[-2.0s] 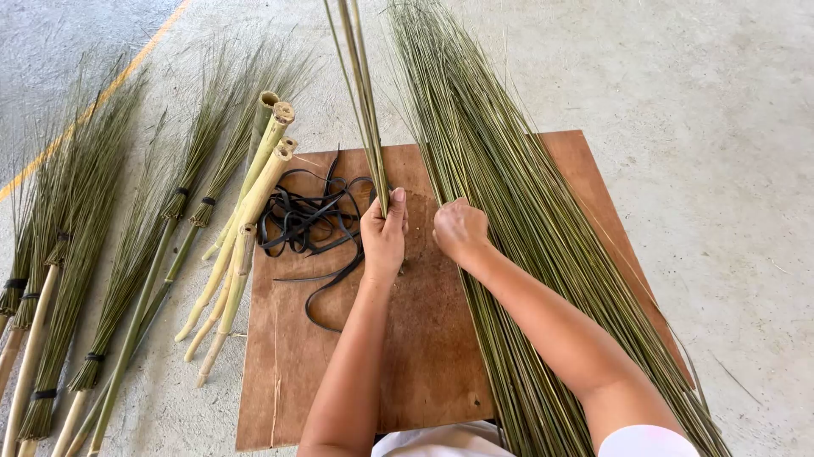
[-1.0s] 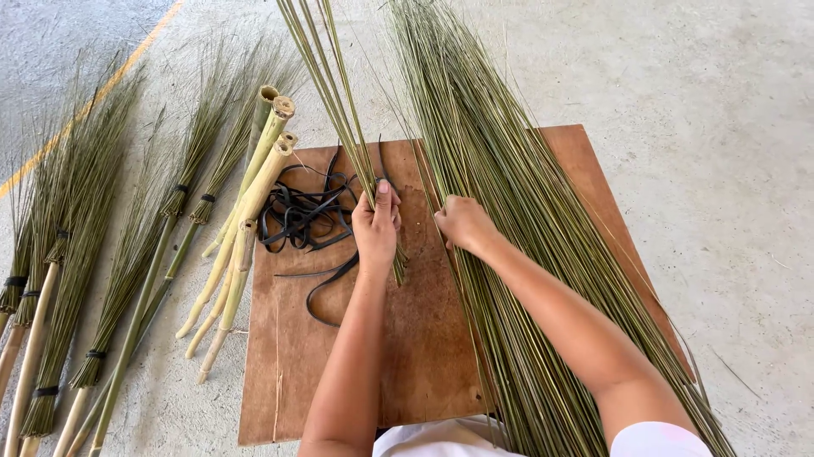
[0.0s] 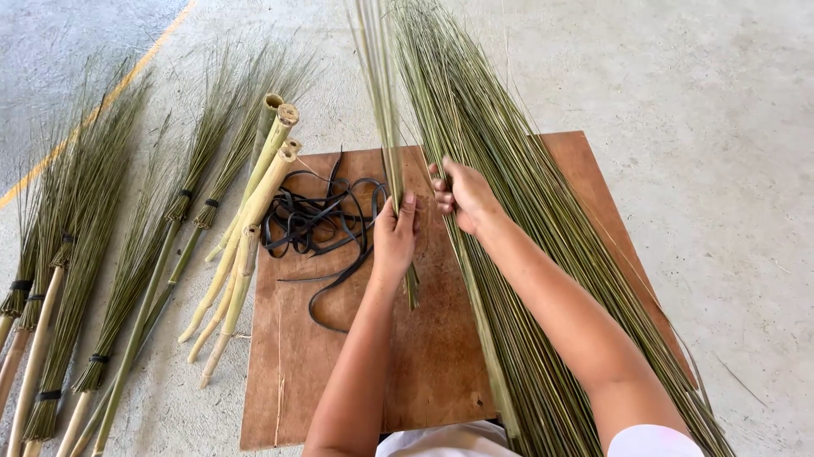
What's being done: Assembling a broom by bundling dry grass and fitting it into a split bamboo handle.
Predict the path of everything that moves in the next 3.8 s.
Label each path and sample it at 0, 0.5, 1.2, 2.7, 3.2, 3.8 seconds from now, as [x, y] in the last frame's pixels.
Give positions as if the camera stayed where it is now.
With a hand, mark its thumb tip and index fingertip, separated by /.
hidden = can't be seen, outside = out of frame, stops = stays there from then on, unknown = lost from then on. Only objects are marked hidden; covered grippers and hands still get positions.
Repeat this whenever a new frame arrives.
bundle of green grass stalks: [388, 133] [436, 144] [380, 76] [372, 121] [369, 110] [358, 112]
left hand: [411, 198]/[421, 208] [448, 207]/[452, 194] [399, 101]/[399, 82] [411, 159]/[406, 185] [411, 151]/[408, 181] [408, 160]/[413, 187]
right hand: [446, 159]/[433, 174] [455, 80]/[440, 91] [360, 197]/[383, 138] [444, 172]/[432, 174] [421, 186]/[417, 194] [441, 205]/[453, 211]

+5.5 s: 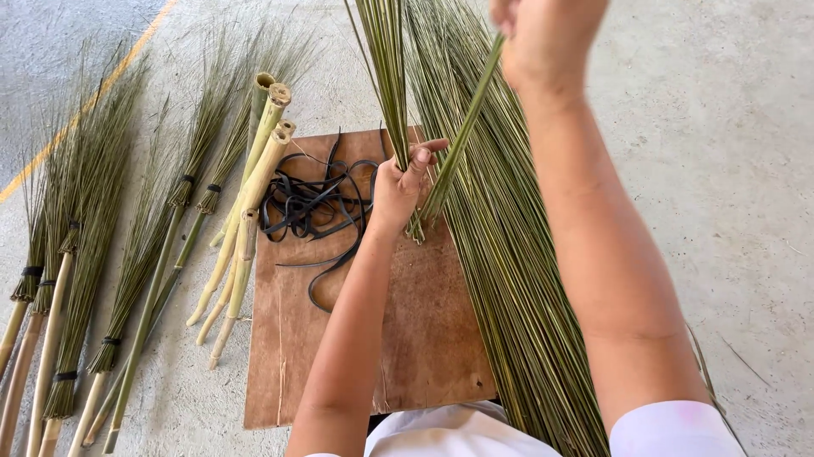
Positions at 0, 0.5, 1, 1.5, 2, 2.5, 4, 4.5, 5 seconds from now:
bundle of green grass stalks: [393, 95] [435, 98] [434, 69] [399, 73] [407, 80] [401, 92] [394, 103] [400, 107] [402, 108]
left hand: [426, 150]/[441, 147] [456, 168]/[450, 171] [444, 148]/[439, 160] [425, 153]/[425, 167] [430, 163]/[430, 177] [426, 167]/[422, 185] [426, 155]/[432, 177] [426, 165]/[440, 165] [428, 164]/[437, 164]
right hand: outside/[507, 14] outside/[466, 8] [393, 59]/[389, 85] [347, 93]/[348, 106] [375, 92]/[375, 136] [371, 133]/[376, 145] [475, 73]/[461, 84] unknown

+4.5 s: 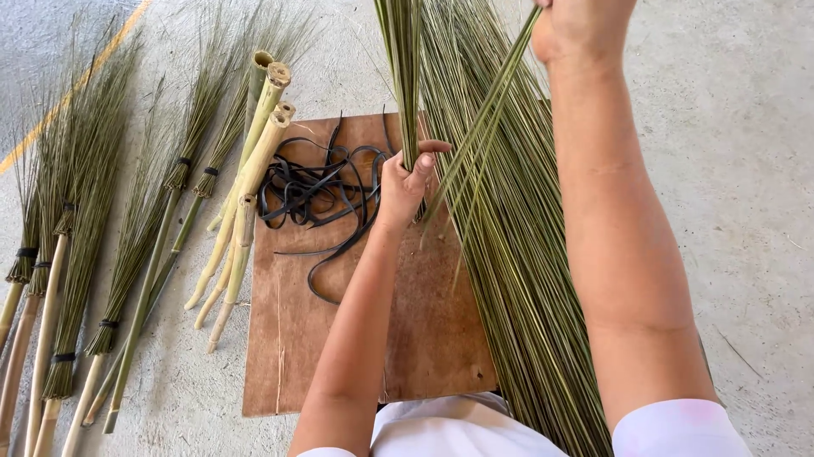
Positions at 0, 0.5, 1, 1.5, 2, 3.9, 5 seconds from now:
bundle of green grass stalks: [406, 89] [409, 89] [426, 87] [443, 65] [424, 74] [395, 87] [352, 108]
left hand: [432, 152]/[445, 151] [434, 150]/[442, 150] [452, 164]/[444, 169] [443, 150]/[436, 157] [433, 159]/[429, 167] [428, 142]/[433, 153] [410, 157]/[418, 155]

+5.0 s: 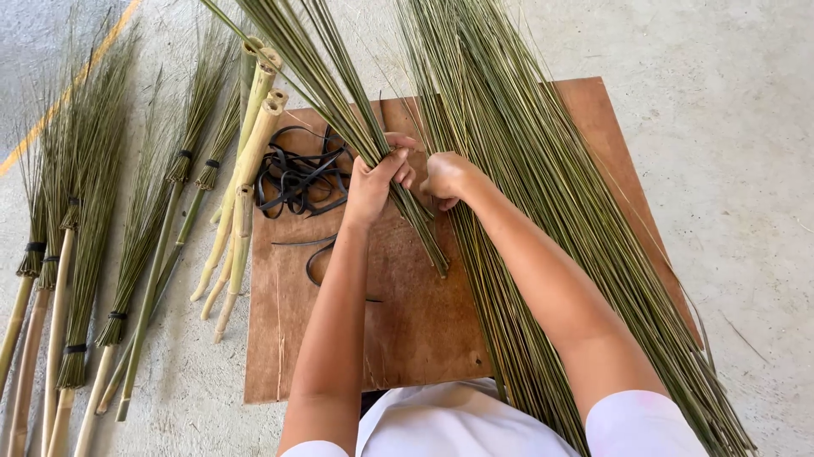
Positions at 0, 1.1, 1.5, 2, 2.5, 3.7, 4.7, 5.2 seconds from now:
bundle of green grass stalks: [341, 102] [454, 55] [423, 73] [430, 74] [414, 76] [376, 90] [409, 82] [432, 81]
left hand: [403, 149]/[410, 146] [450, 140]/[442, 128] [438, 151]/[424, 133] [429, 149]/[423, 138] [435, 157]/[432, 158] [423, 137]/[426, 150] [442, 153]/[445, 157] [456, 175]/[456, 157]
right hand: [423, 186]/[437, 195] [407, 64]/[410, 74] [378, 106]/[376, 103] [379, 94]/[376, 95] [367, 96]/[359, 102] [452, 196]/[477, 203] [478, 54]/[464, 69] outside

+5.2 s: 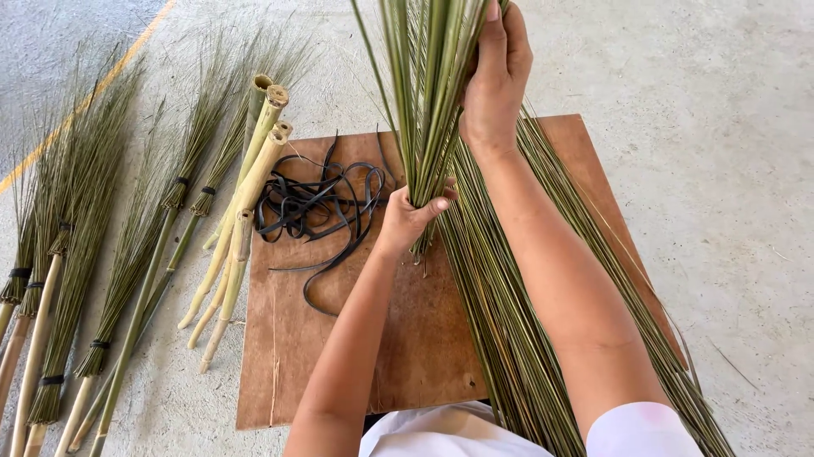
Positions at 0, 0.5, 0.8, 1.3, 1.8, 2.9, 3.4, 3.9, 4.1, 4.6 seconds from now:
bundle of green grass stalks: [429, 114] [413, 102] [426, 100] [433, 95] [412, 99] [382, 124] [330, 132] [337, 128] [342, 129] [359, 130]
left hand: [450, 199]/[450, 183] [436, 178]/[435, 168] [438, 189]/[430, 172] [438, 191]/[423, 176] [431, 175]/[429, 172] [423, 182]/[420, 182] [391, 167]/[395, 184] [394, 167]/[398, 184] [397, 167]/[400, 186] [404, 169]/[406, 184]
right hand: [493, 14]/[472, 43] [410, 103]/[402, 65] [394, 125]/[387, 125] [390, 114]/[395, 112] [369, 112]/[370, 112] [414, 154]/[393, 110] [448, 197]/[445, 197] [445, 194]/[447, 184] [482, 172]/[487, 176] [490, 176]/[512, 186]

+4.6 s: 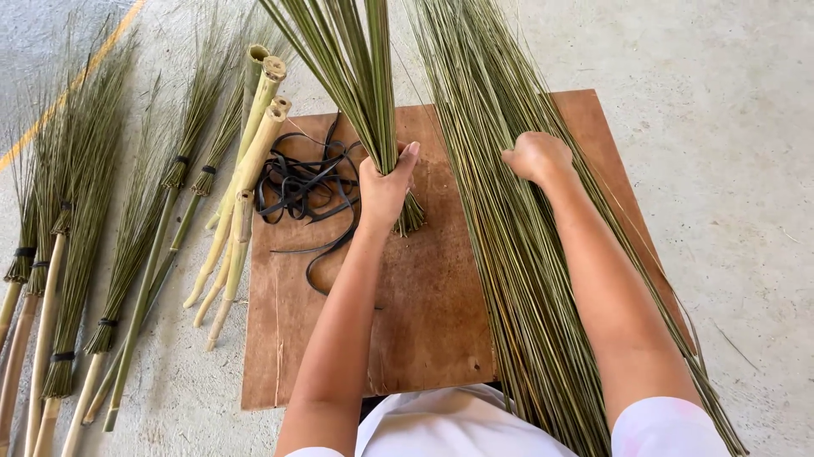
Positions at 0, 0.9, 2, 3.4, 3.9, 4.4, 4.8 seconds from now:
bundle of green grass stalks: [366, 102] [368, 101] [396, 99] [442, 65] [434, 70] [425, 77] [413, 80]
left hand: [413, 146]/[415, 162] [416, 147]/[417, 163] [431, 156]/[426, 158] [458, 167]/[451, 142] [440, 157]/[425, 147] [446, 170]/[444, 171] [442, 175]/[433, 139]
right hand: [503, 154]/[525, 165] [472, 184]/[494, 191] outside/[536, 2] [400, 53]/[410, 13] [388, 101]/[405, 109] [380, 115]/[384, 112] [374, 124]/[372, 121]

